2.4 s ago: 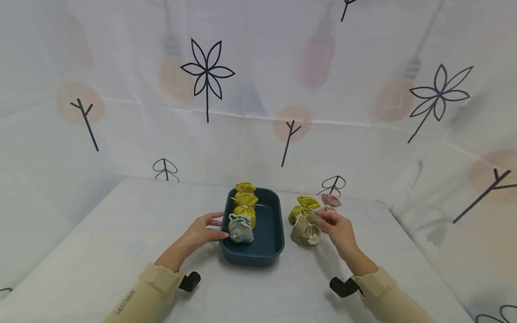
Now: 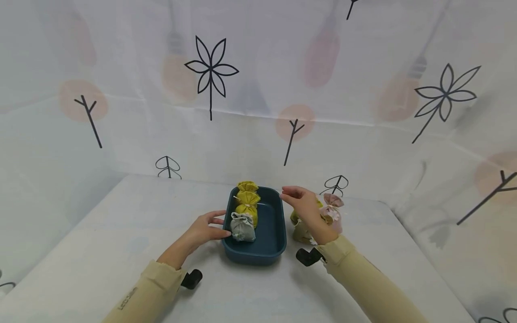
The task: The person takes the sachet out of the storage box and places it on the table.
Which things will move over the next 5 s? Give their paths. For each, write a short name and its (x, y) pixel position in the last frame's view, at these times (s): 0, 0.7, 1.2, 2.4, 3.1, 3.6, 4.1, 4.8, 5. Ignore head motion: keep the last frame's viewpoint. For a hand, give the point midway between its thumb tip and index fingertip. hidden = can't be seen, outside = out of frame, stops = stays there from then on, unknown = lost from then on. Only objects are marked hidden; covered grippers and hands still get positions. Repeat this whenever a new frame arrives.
yellow drawstring sachet: (247, 188) (247, 188) (247, 188) (245, 188) (251, 189) (263, 182) (270, 191) (293, 208) (302, 213)
right hand: (288, 192) (276, 183) (267, 181) (259, 185) (267, 175) (279, 169) (289, 175) (314, 194) (324, 200)

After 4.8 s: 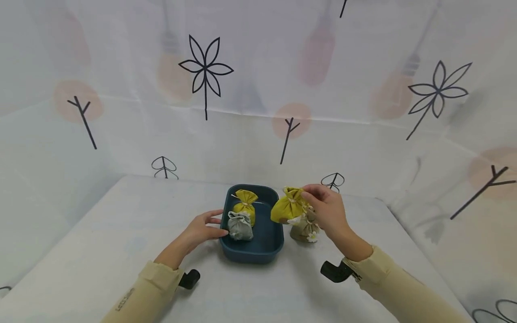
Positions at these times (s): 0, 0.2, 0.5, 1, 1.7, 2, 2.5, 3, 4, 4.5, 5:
yellow drawstring sachet: (288, 206) (297, 211) (312, 221) (333, 232) (334, 232) (331, 231) stops
right hand: (309, 192) (319, 197) (337, 207) (360, 218) (361, 220) (355, 218) (353, 216) (351, 214) (318, 211) (300, 205) (284, 197)

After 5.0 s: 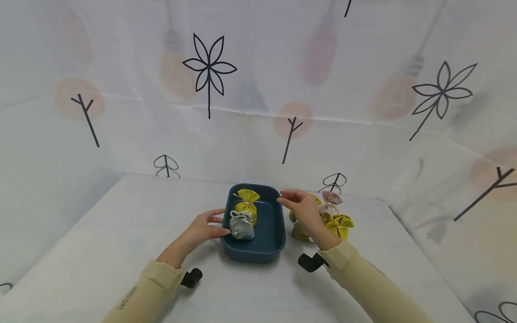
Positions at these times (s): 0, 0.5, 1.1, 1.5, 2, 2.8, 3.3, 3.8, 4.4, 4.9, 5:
yellow drawstring sachet: (246, 205) (246, 205) (246, 205) (245, 205) (246, 204) (258, 198) (275, 209) (301, 226) (313, 243) (313, 247) (313, 247)
right hand: (286, 196) (271, 188) (259, 190) (257, 194) (257, 192) (273, 181) (291, 191) (318, 208) (330, 227) (328, 230) (327, 231)

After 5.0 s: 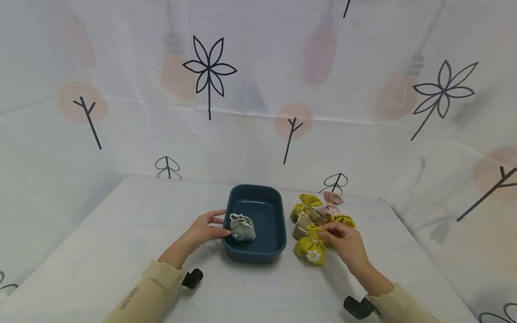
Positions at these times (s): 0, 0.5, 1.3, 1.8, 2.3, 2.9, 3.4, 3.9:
right hand: (328, 231) (326, 228) (311, 221) (293, 214) (277, 209) (256, 211) (246, 221) (250, 210)

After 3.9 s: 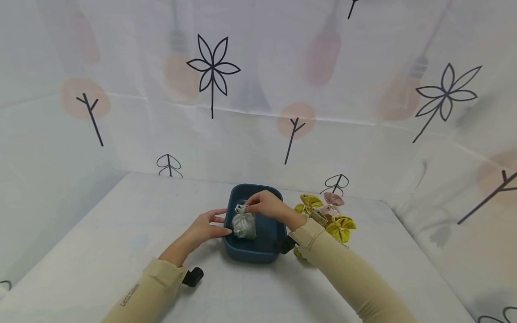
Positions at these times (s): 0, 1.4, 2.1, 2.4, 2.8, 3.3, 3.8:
pale gray drawstring sachet: (244, 223) (258, 221) (288, 241) (303, 252) (319, 262) (342, 273) (348, 266)
right hand: (252, 210) (274, 201) (309, 226) (324, 235) (342, 248) (365, 257) (367, 249)

